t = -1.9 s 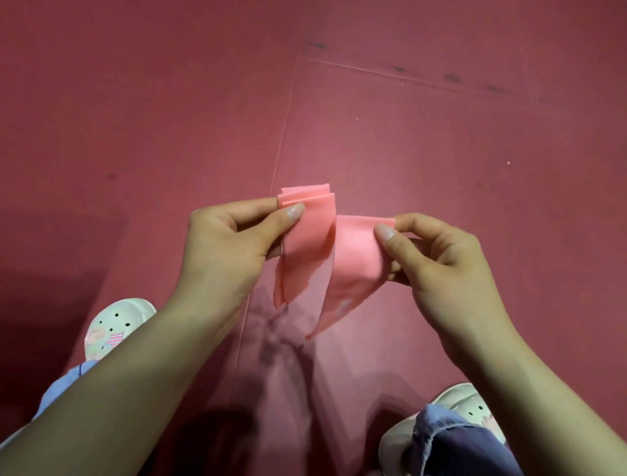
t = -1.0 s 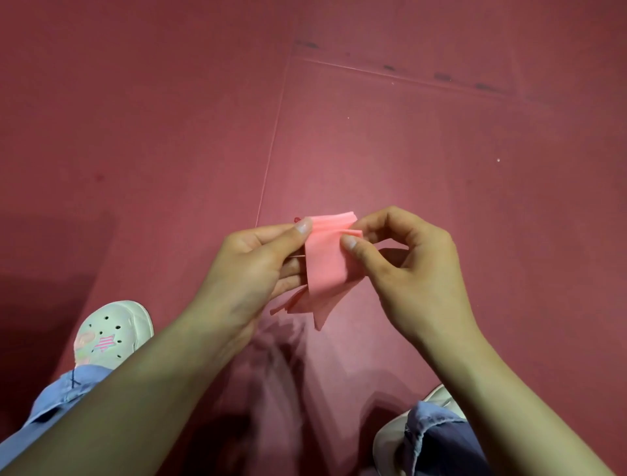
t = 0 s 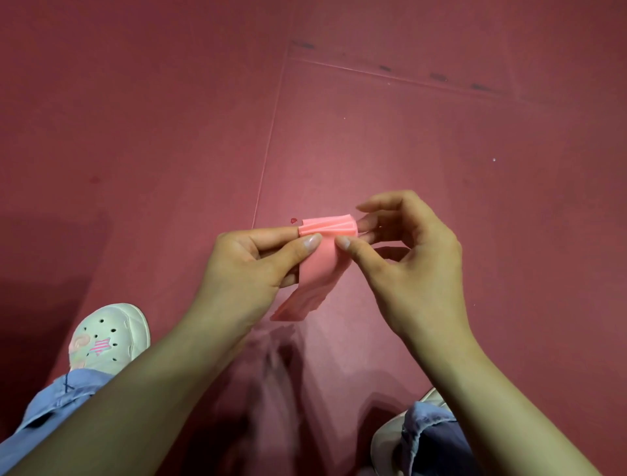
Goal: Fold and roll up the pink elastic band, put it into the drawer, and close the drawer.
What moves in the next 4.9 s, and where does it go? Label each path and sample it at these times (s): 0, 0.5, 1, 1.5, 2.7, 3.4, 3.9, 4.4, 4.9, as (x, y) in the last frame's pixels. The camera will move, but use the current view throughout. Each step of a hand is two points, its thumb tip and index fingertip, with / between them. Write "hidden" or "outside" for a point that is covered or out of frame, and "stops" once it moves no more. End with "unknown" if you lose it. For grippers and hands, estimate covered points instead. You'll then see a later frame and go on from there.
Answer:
pink elastic band: (322, 260) (318, 262) (315, 265) (319, 259) (319, 255) (322, 261) (310, 250) (302, 226) (291, 227)
left hand: (316, 244)/(323, 229) (314, 244)/(320, 229) (318, 244)/(322, 225) (327, 247)/(326, 225) (302, 224)/(317, 233) (319, 230)/(332, 232) (302, 234)/(303, 216) (292, 224)/(293, 219) (279, 217)/(276, 214)
right hand: (338, 241)/(352, 217) (333, 246)/(337, 232) (336, 244)/(339, 240) (348, 230)/(352, 226) (344, 239)/(343, 238) (343, 240)/(341, 229) (324, 250)/(344, 208) (271, 264)/(297, 279) (278, 249)/(284, 269)

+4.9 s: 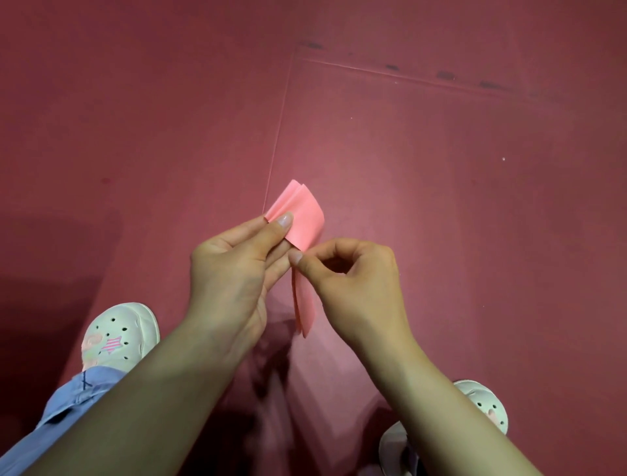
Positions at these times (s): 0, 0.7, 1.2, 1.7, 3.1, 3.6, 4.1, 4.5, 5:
pink elastic band: (303, 228) (248, 217) (330, 243) (326, 226) (331, 266) (337, 249) (332, 270) (334, 251) (341, 270)
left hand: (291, 218)/(287, 215) (236, 191)/(231, 179) (324, 246)/(327, 226) (319, 227)/(324, 216) (329, 248)/(335, 225) (331, 247)/(340, 229) (345, 257)/(338, 228) (326, 243)/(326, 224) (326, 238)/(327, 225)
right hand: (290, 250)/(295, 270) (347, 273)/(352, 285) (322, 250)/(330, 271) (335, 265)/(310, 236) (351, 249)/(355, 234) (351, 245)/(362, 243) (352, 240)/(367, 243) (349, 239)/(365, 239) (350, 240)/(371, 202)

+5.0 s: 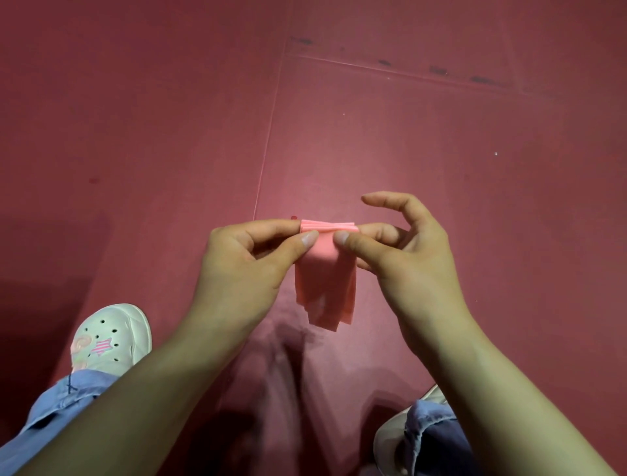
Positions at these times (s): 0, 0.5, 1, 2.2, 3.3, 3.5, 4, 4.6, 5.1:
pink elastic band: (326, 267) (318, 244) (318, 250) (309, 252) (315, 257) (313, 252) (321, 246) (312, 243) (312, 245)
left hand: (310, 235)/(312, 222) (306, 227)/(309, 208) (307, 221)/(316, 203) (313, 235)/(320, 228) (311, 231)/(317, 215) (321, 234)/(303, 185) (318, 233)/(313, 203) (317, 213)/(310, 208) (330, 225)/(312, 214)
right hand: (335, 237)/(356, 198) (336, 227)/(339, 207) (340, 220)/(339, 203) (319, 237)/(321, 198) (317, 230)/(325, 211) (332, 230)/(337, 204) (339, 216)/(338, 232) (323, 235)/(328, 217) (338, 211)/(321, 231)

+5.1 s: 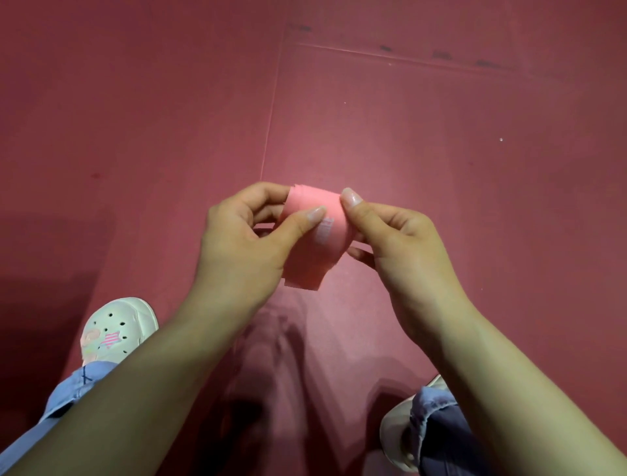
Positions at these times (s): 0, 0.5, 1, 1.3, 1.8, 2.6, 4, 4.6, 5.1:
pink elastic band: (315, 233) (316, 236) (300, 237) (329, 217) (345, 245) (353, 256) (338, 265) (348, 268) (358, 259)
left hand: (333, 212)/(315, 202) (312, 203)/(308, 175) (302, 187)/(305, 206) (298, 168)/(321, 218) (360, 264)/(359, 196) (362, 289)/(351, 234) (333, 321)/(339, 237) (321, 302)/(333, 227) (330, 278)/(328, 191)
right hand: (340, 198)/(324, 218) (336, 203)/(328, 228) (312, 227)/(320, 199) (351, 199)/(330, 196) (354, 213)/(319, 206) (347, 215)/(358, 191) (323, 225)/(344, 248) (324, 231)/(329, 259) (345, 231)/(333, 249)

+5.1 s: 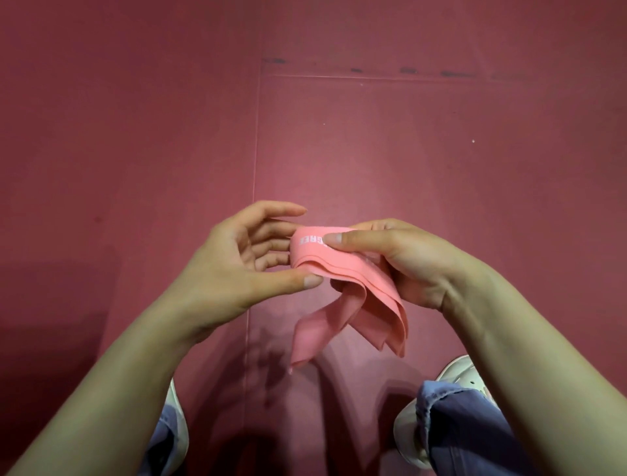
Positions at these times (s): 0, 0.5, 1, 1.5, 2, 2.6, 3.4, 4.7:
pink elastic band: (341, 270) (339, 290) (335, 276) (326, 262) (326, 263) (317, 246) (308, 243) (317, 257)
left hand: (318, 288)/(310, 216) (309, 323)/(317, 248) (315, 315)/(320, 243) (315, 282)/(306, 208) (325, 281)/(313, 208) (328, 254)/(309, 200) (310, 227)/(306, 190) (335, 286)/(314, 202)
right hand: (327, 248)/(319, 264) (321, 270)/(319, 293) (312, 245)/(321, 268) (321, 237)/(303, 255) (315, 233)/(310, 240) (320, 224)/(304, 227) (315, 233)/(296, 237) (322, 223)/(291, 242)

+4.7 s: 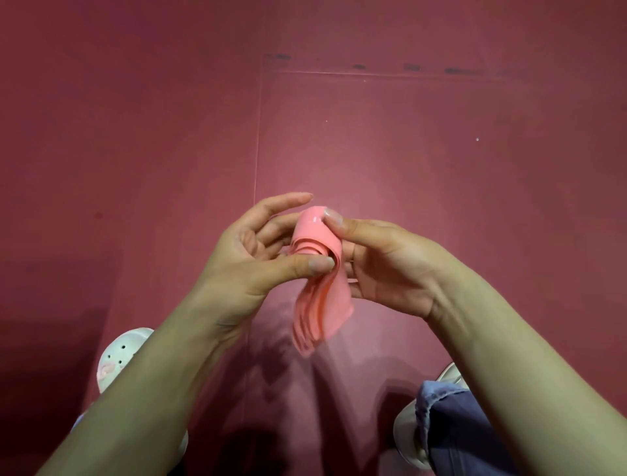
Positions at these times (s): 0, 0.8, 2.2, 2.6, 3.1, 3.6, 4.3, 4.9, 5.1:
pink elastic band: (318, 256) (321, 265) (326, 244) (329, 247) (319, 252) (310, 247) (314, 247) (315, 261) (313, 258)
left hand: (337, 286)/(316, 200) (319, 299)/(329, 216) (308, 239)/(291, 180) (328, 273)/(311, 195) (325, 245)/(305, 194) (325, 205)/(301, 194) (326, 248)/(289, 177) (327, 289)/(320, 208) (329, 285)/(317, 211)
right hand: (324, 222)/(292, 241) (311, 258)/(301, 241) (321, 229)/(293, 234) (322, 239)/(313, 247) (318, 226)/(302, 243) (307, 228)/(281, 240) (316, 229)/(292, 250) (315, 258)/(306, 265) (314, 250)/(315, 267)

